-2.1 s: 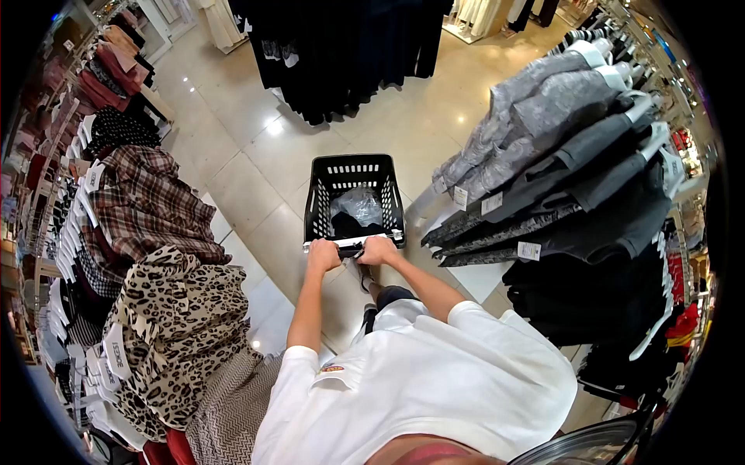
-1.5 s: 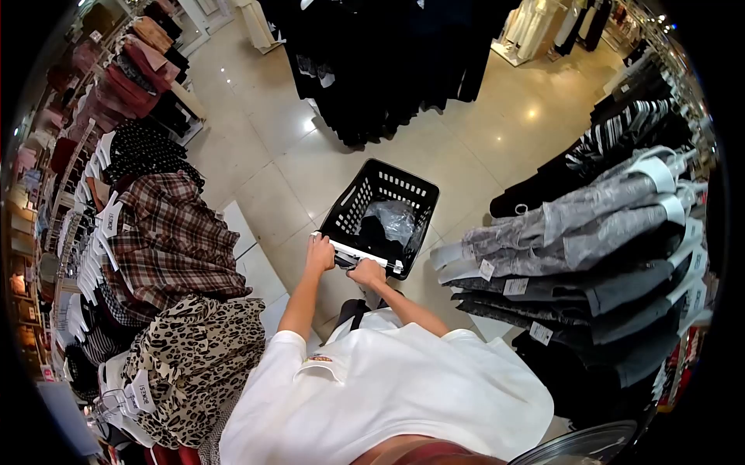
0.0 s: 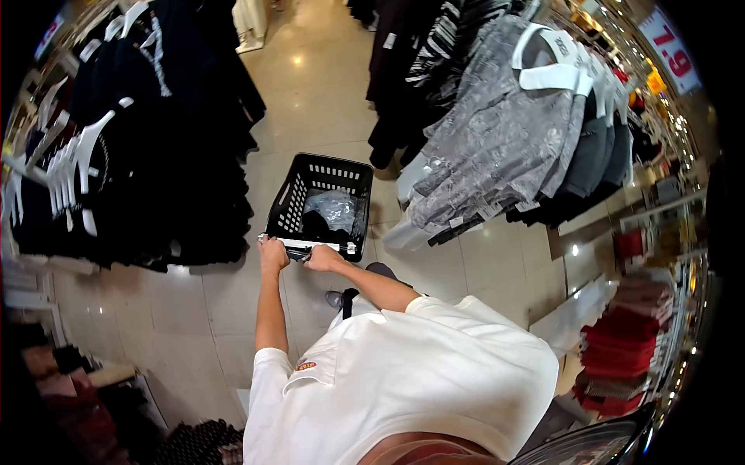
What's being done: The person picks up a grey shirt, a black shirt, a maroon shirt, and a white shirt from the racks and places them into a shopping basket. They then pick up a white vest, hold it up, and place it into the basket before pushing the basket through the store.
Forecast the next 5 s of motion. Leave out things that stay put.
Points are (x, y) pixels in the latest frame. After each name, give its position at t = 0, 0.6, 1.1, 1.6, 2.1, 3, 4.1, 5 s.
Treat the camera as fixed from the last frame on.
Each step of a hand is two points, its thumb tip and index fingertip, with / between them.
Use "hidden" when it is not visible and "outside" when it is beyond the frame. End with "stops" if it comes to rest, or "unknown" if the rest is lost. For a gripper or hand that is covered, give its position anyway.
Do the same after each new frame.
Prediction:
black shopping basket: (324, 206) (329, 179) (329, 161) (325, 143) (319, 130) (313, 120) (315, 112) (314, 113)
grey floral shirt with white collar: (495, 139) (495, 139) (495, 139) (495, 139) (495, 139) (495, 139) (495, 139) (500, 111)
left hand: (282, 253)/(280, 250) (293, 210)/(291, 208) (302, 180)/(299, 179) (309, 152)/(302, 151) (309, 129)/(305, 131) (288, 112)/(285, 112) (327, 88)/(328, 86) (473, 90)/(476, 89)
right hand: (306, 264)/(314, 260) (317, 220)/(325, 216) (326, 183)/(332, 182) (331, 150)/(337, 150) (329, 123)/(336, 119) (303, 109)/(310, 106) (392, 120)/(394, 121) (510, 166)/(527, 186)

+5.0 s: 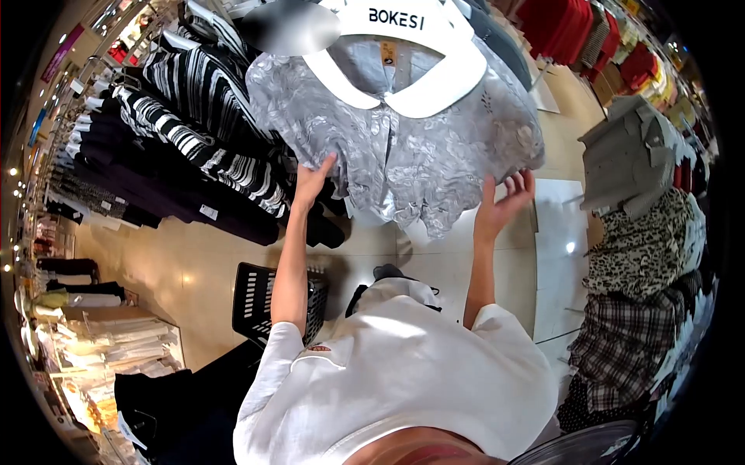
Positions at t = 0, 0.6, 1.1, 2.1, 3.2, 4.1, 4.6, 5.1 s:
grey floral shirt with white collar: (393, 139) (395, 160) (405, 155) (387, 140) (400, 135) (423, 212) (408, 257) (364, 279)
left hand: (335, 155)/(324, 144) (301, 200)/(308, 196) (368, 255)/(352, 220) (377, 260)/(376, 235) (429, 251)/(420, 234) (337, 257)/(301, 234) (351, 263)/(333, 243) (301, 315)/(277, 309)
right hand: (493, 176)/(522, 168) (475, 200)/(479, 192) (403, 264)/(412, 249) (515, 135)/(513, 132) (424, 62)/(442, 48) (482, 180)/(483, 150) (424, 239)/(422, 214) (423, 243)/(412, 181)

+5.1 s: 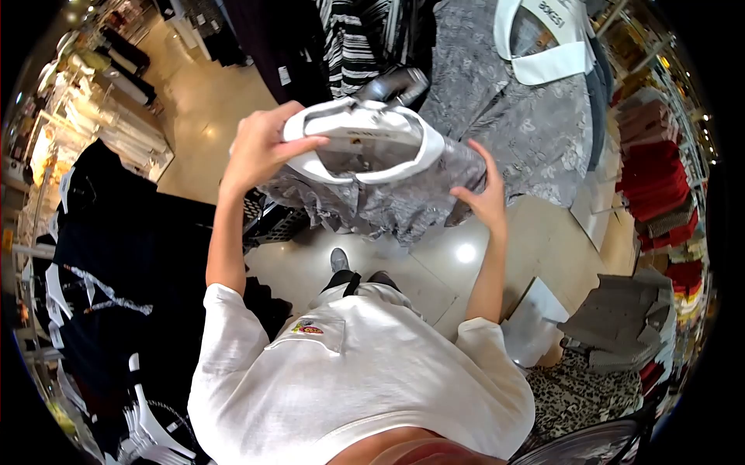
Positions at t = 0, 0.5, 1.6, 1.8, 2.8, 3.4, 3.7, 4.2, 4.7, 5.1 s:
grey floral shirt with white collar: (372, 195) (293, 154) (185, 154) (170, 148) (150, 176) (186, 145) (183, 134) (206, 160) (230, 183) (241, 184)
left hand: (324, 141)/(308, 126) (177, 115)/(176, 99) (107, 150)/(112, 147) (96, 163)/(100, 160) (80, 206)/(80, 211) (107, 143)/(104, 144) (134, 130)/(129, 132) (189, 149)/(181, 149) (220, 181)/(213, 175) (242, 207)/(236, 201)
right hand: (447, 192)/(474, 142) (364, 205)/(377, 166) (276, 107)/(279, 93) (234, 85)/(234, 76) (198, 119)/(199, 114) (250, 140)/(253, 131) (274, 141)/(274, 139) (219, 117)/(212, 111) (251, 169)/(247, 162) (268, 181)/(258, 180)

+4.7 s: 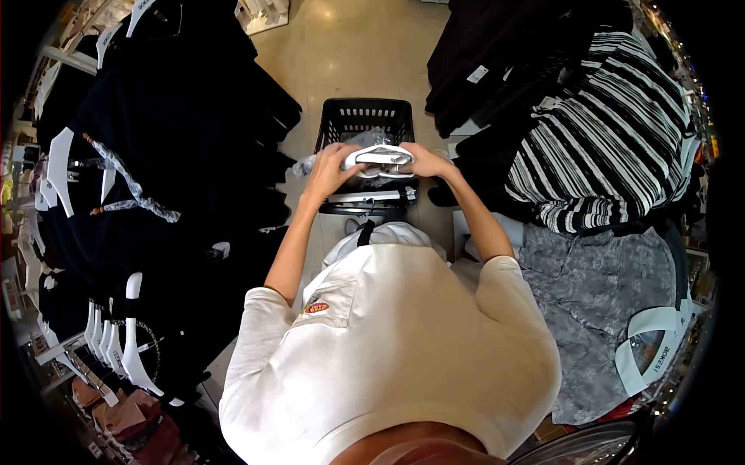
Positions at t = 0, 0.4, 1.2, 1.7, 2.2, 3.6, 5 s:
black shopping basket: (365, 139) (365, 139) (363, 148) (363, 145) (357, 141) (369, 94) (334, 45)
grey floral shirt with white collar: (367, 166) (370, 165) (375, 170) (341, 94) stops
left hand: (362, 164)/(358, 149) (363, 205)/(357, 188) (358, 228)/(359, 208) (343, 218)/(344, 209) (344, 216)/(341, 209) (355, 157)/(353, 154) (376, 77)/(368, 81)
right hand: (398, 171)/(398, 157) (395, 180)/(387, 170) (391, 191)/(384, 175) (383, 222)/(383, 210) (372, 218)/(380, 211) (383, 154)/(390, 148) (392, 64)/(394, 58)

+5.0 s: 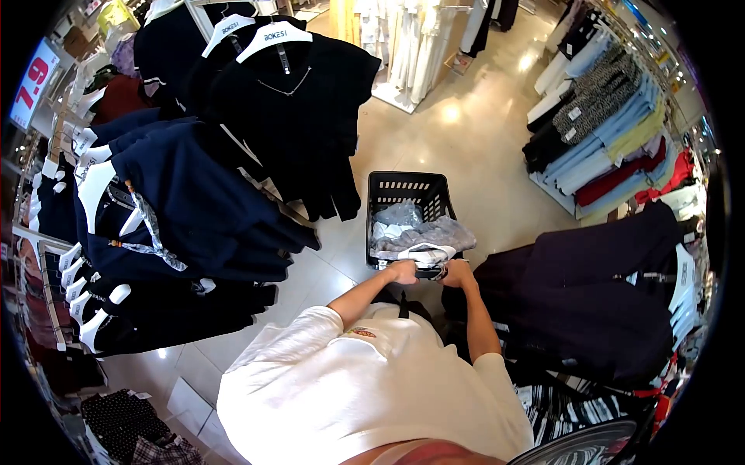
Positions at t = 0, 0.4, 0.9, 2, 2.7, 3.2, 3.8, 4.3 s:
black shopping basket: (411, 219) (412, 193) (414, 168) (397, 133) (388, 120) (384, 110) (381, 107) (377, 106)
left hand: (416, 282)/(410, 275) (424, 255)/(418, 250) (431, 216)/(424, 212) (425, 166)/(419, 169) (426, 146)/(421, 149) (425, 133)/(420, 137) (421, 127)/(414, 125) (369, 116)/(363, 116)
right hand: (440, 280)/(447, 272) (447, 250)/(453, 244) (449, 212)/(452, 205) (442, 157)/(444, 153) (440, 138)/(442, 134) (435, 122)/(435, 119) (439, 122)/(431, 118) (366, 70)/(359, 69)

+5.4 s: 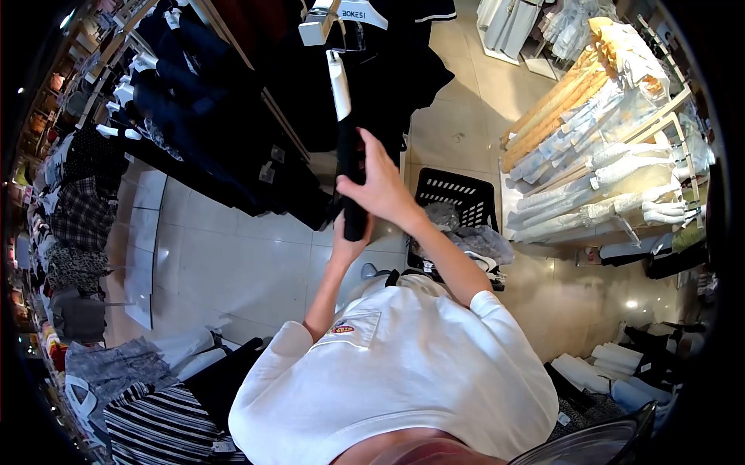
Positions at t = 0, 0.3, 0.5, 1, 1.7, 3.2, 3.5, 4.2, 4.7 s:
black shirt with silver neck chain: (352, 163) (359, 145) (349, 147) (349, 150) (389, 152) (547, 167) (566, 175) (549, 181) (503, 197)
left hand: (374, 217)/(367, 207) (385, 213)/(375, 185) (348, 197)/(339, 178) (318, 198)/(308, 185) (344, 209)/(308, 183) (521, 94)/(522, 92) (599, 76)/(603, 81) (504, 150)/(504, 148) (440, 231)/(436, 222)
right hand: (340, 179)/(365, 129) (411, 129)/(412, 102) (401, 114)/(404, 91) (389, 102)/(406, 98) (466, 117)/(473, 105) (645, 192)/(643, 199) (651, 199)/(650, 206) (626, 197)/(630, 195) (586, 196)/(591, 191)

